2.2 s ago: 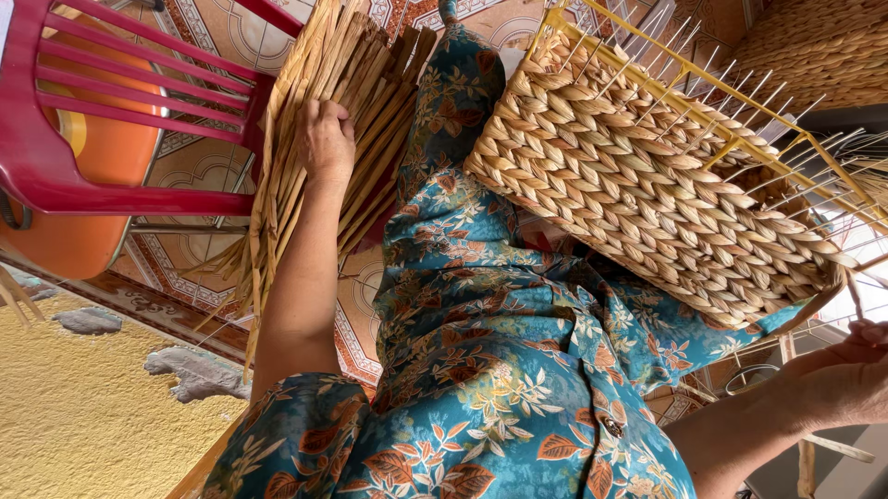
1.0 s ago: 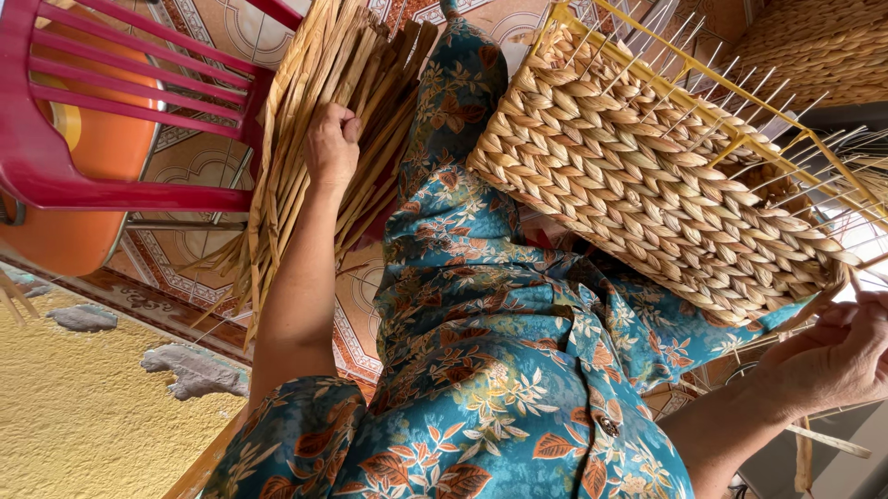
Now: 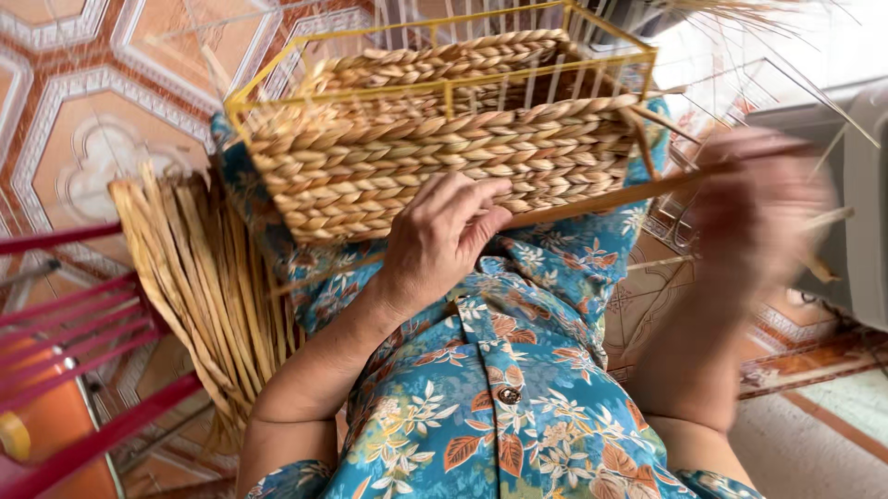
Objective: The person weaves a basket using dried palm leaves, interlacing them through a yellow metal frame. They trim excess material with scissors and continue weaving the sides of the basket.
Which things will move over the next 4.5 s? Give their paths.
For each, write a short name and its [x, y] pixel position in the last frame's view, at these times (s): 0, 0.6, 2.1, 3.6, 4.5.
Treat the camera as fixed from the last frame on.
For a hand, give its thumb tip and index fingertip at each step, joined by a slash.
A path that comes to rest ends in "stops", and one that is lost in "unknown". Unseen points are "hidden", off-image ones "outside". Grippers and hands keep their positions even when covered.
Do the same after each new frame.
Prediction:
woven basket with yellow metal frame: [444, 139] [439, 132] [435, 123] [516, 152] [500, 172]
long pale dried palm leaf strand: [555, 212] [833, 139] [805, 168] [534, 313] [560, 417]
short brown dried palm leaf strand: [666, 125] [713, 150] hidden [504, 367] [493, 432]
left hand: [509, 220]/[505, 191] [642, 90]/[623, 107] [624, 87]/[625, 110] [372, 211]/[389, 217] [367, 266]/[370, 269]
right hand: [672, 178]/[674, 167] [803, 151]/[826, 131] [655, 133]/[647, 109] [583, 263]/[583, 224] [427, 276]/[396, 250]

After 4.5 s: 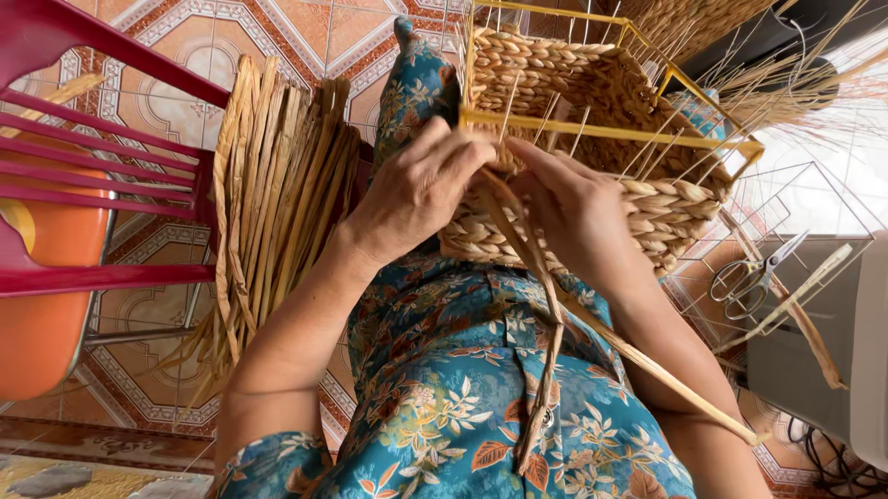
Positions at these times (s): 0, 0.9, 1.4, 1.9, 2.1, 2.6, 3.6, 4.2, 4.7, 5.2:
long pale dried palm leaf strand: [610, 340] [597, 326] [589, 326] [605, 344] [618, 336] [597, 364] [672, 275] [601, 194] [565, 194] [558, 188]
short brown dried palm leaf strand: [552, 326] [622, 87] [540, 82] [527, 167] [527, 169] [585, 220] [524, 229] [567, 275] [526, 216] [625, 176]
left hand: [474, 159]/[484, 154] [488, 153]/[487, 145] [478, 150]/[479, 146] [502, 166]/[503, 151] [504, 169]/[510, 152] [504, 147]/[499, 136] [502, 167]/[501, 164] [534, 159]/[539, 157] [536, 158]/[531, 134] [530, 172]/[526, 165]
right hand: [528, 179]/[516, 141] [528, 201]/[539, 153] [506, 183]/[503, 161] [519, 192]/[544, 155] [517, 182]/[535, 166] [471, 254]/[477, 213] [538, 200]/[540, 192] [586, 197]/[604, 195] [533, 233]/[544, 223] [570, 218]/[567, 181]

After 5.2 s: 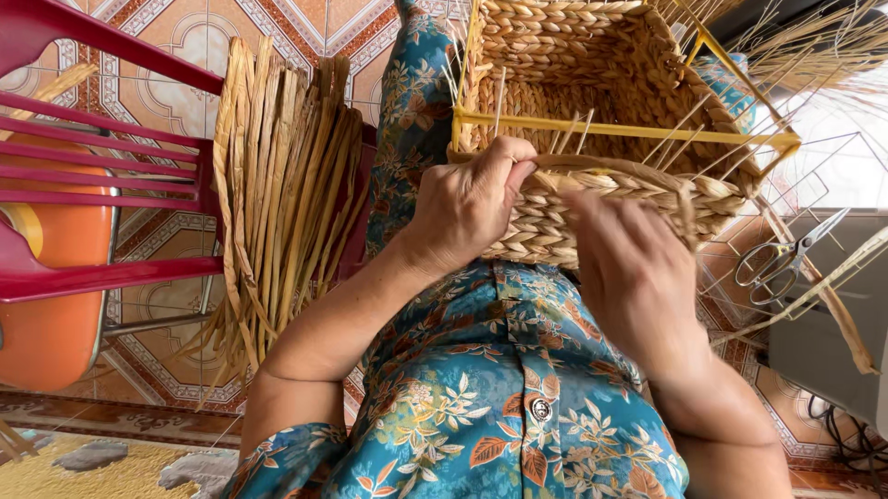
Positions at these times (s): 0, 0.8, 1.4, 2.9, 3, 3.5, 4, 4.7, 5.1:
woven basket with yellow metal frame: [604, 136] [602, 131] [604, 133] [602, 127] [603, 126] [601, 126] [609, 121] [595, 101] [591, 100]
long pale dried palm leaf strand: [558, 183] [601, 187] [559, 225] [619, 178] [621, 177] [688, 231] [674, 314] [677, 228] [675, 214]
short brown dried palm leaf strand: [631, 169] [575, 270] [678, 215] [643, 277] [644, 276] [633, 235] [607, 190] stops
left hand: [528, 166]/[522, 159] [541, 175]/[531, 164] [550, 184]/[551, 163] [568, 170]/[587, 156] [563, 172]/[571, 148] [567, 180]/[565, 146] [561, 205]/[581, 189] [548, 188]/[574, 171] [548, 183]/[564, 166]
right hand: [571, 217]/[566, 178] [604, 198]/[627, 186] [572, 236]/[584, 226] [626, 180]/[657, 190] [629, 187]/[663, 196] [683, 291]/[679, 270] [635, 196]/[639, 200] [643, 95]/[625, 96] [569, 154]/[535, 154]

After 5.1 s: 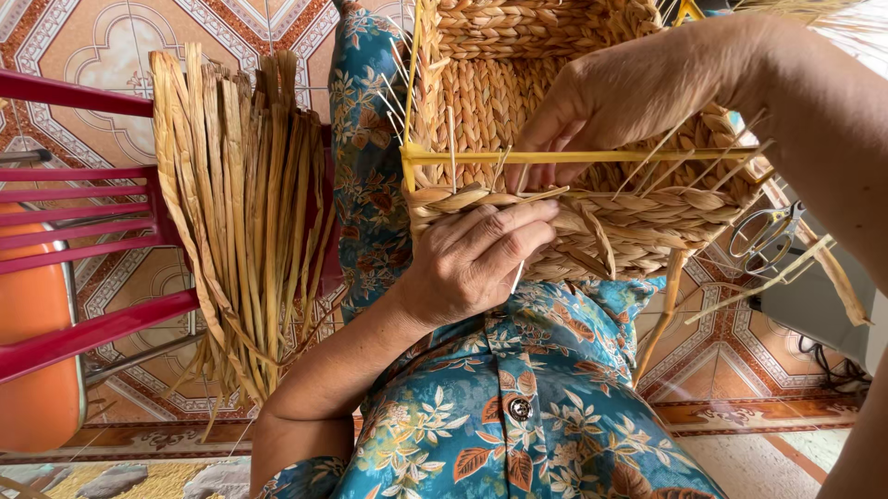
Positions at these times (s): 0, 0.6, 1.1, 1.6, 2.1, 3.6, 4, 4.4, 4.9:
woven basket with yellow metal frame: [572, 139] [586, 145] [599, 158] [599, 160] [598, 164] [589, 162] [600, 160] [590, 161] [581, 169]
long pale dried palm leaf strand: [674, 277] [683, 282] [672, 303] [678, 306] [666, 306] [602, 246] [643, 315] stops
short brown dried palm leaf strand: [597, 233] [574, 132] [602, 151] [594, 121] [589, 116] [602, 320] [642, 256] [669, 267] [674, 276]
left hand: [531, 237]/[547, 225] [536, 244]/[545, 228] [548, 220]/[554, 188] [566, 242]/[600, 215] [571, 231]/[611, 208] [559, 382]/[562, 369] [548, 222]/[547, 190] [544, 214]/[534, 192] [513, 209]/[542, 197]
right hand: [552, 193]/[515, 187] [571, 105]/[567, 97] [621, 144]/[600, 143] [638, 95]/[638, 91] [607, 129]/[587, 127] [576, 282]/[592, 264] [632, 270]/[630, 266] [658, 276]/[644, 273] [671, 277]/[647, 271]

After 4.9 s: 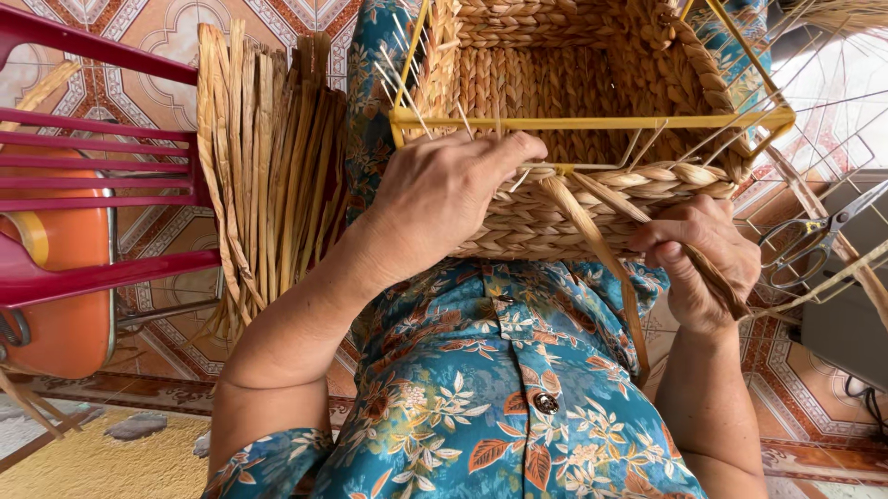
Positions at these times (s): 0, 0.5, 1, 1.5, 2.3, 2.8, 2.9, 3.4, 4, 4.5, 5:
woven basket with yellow metal frame: [572, 122] [571, 114] [569, 115] [557, 118] [562, 119] [560, 108] [559, 108] [555, 118] [571, 108] [567, 109] [562, 111]
long pale dried palm leaf strand: [613, 266] [613, 266] [818, 305] [713, 323] [715, 300] [740, 186] [752, 205] [659, 201] [648, 227] [652, 255] [648, 231]
short brown dried palm leaf strand: [666, 238] [726, 205] [735, 189] [731, 182] [575, 195] [651, 256] [648, 263] [640, 258] [640, 168] [693, 177] [729, 183]
left hand: [504, 163]/[531, 150] [491, 198]/[502, 175] [584, 163]/[591, 151] [570, 174]/[582, 159] [582, 170]/[579, 157] [596, 167]/[614, 160] [609, 166]/[625, 156] [592, 173]/[603, 164] [610, 175]/[607, 160] [623, 171]/[641, 159] [632, 203]/[646, 157]
right hand: [660, 235]/[641, 235] [750, 229]/[721, 197] [780, 235]/[764, 216] [605, 174]/[610, 173] [571, 213]/[575, 209] [751, 188]/[768, 185] [758, 195]/[771, 179] [655, 247]/[670, 218] [627, 188]/[640, 183] [699, 184]/[735, 180] [648, 243]/[663, 229]

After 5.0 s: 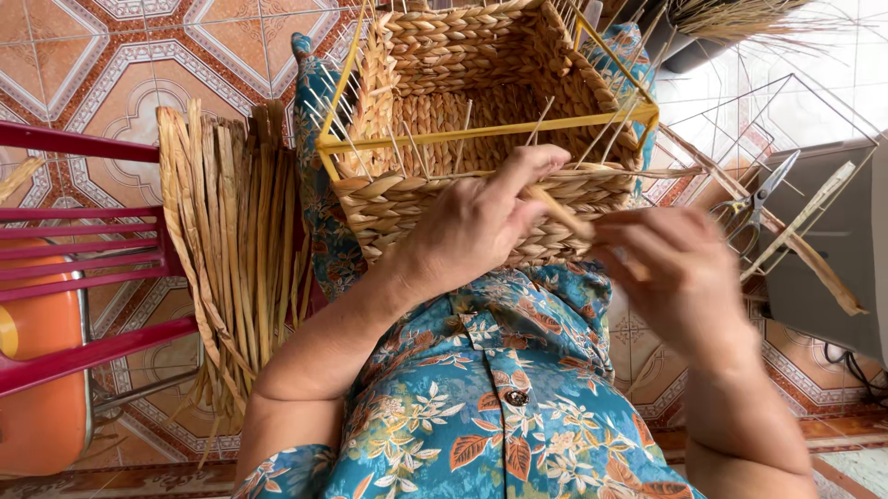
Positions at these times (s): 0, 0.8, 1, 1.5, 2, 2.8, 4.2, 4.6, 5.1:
long pale dried palm leaf strand: [576, 225] [741, 164] [623, 188] [620, 230] [626, 189] [620, 236] [664, 90] [480, 154] [582, 110]
short brown dried palm leaf strand: [631, 173] [593, 213] [623, 231] [613, 227] [604, 215] [636, 161] [621, 189] [639, 179] [636, 172]
left hand: [557, 202]/[560, 162] [578, 160]/[571, 154] [589, 181]/[594, 162] [592, 155]/[600, 158] [556, 168]/[560, 144] [603, 155]/[597, 146] [618, 214]/[606, 194] [618, 170]/[620, 137] [598, 170]/[601, 153]
right hand: [581, 236]/[589, 222] [593, 193]/[598, 175] [651, 195]/[670, 168] [630, 231]/[638, 200] [651, 212]/[664, 186] [604, 178]/[620, 169] [625, 148]/[633, 127] [653, 127]/[657, 117] [705, 157]/[694, 143]

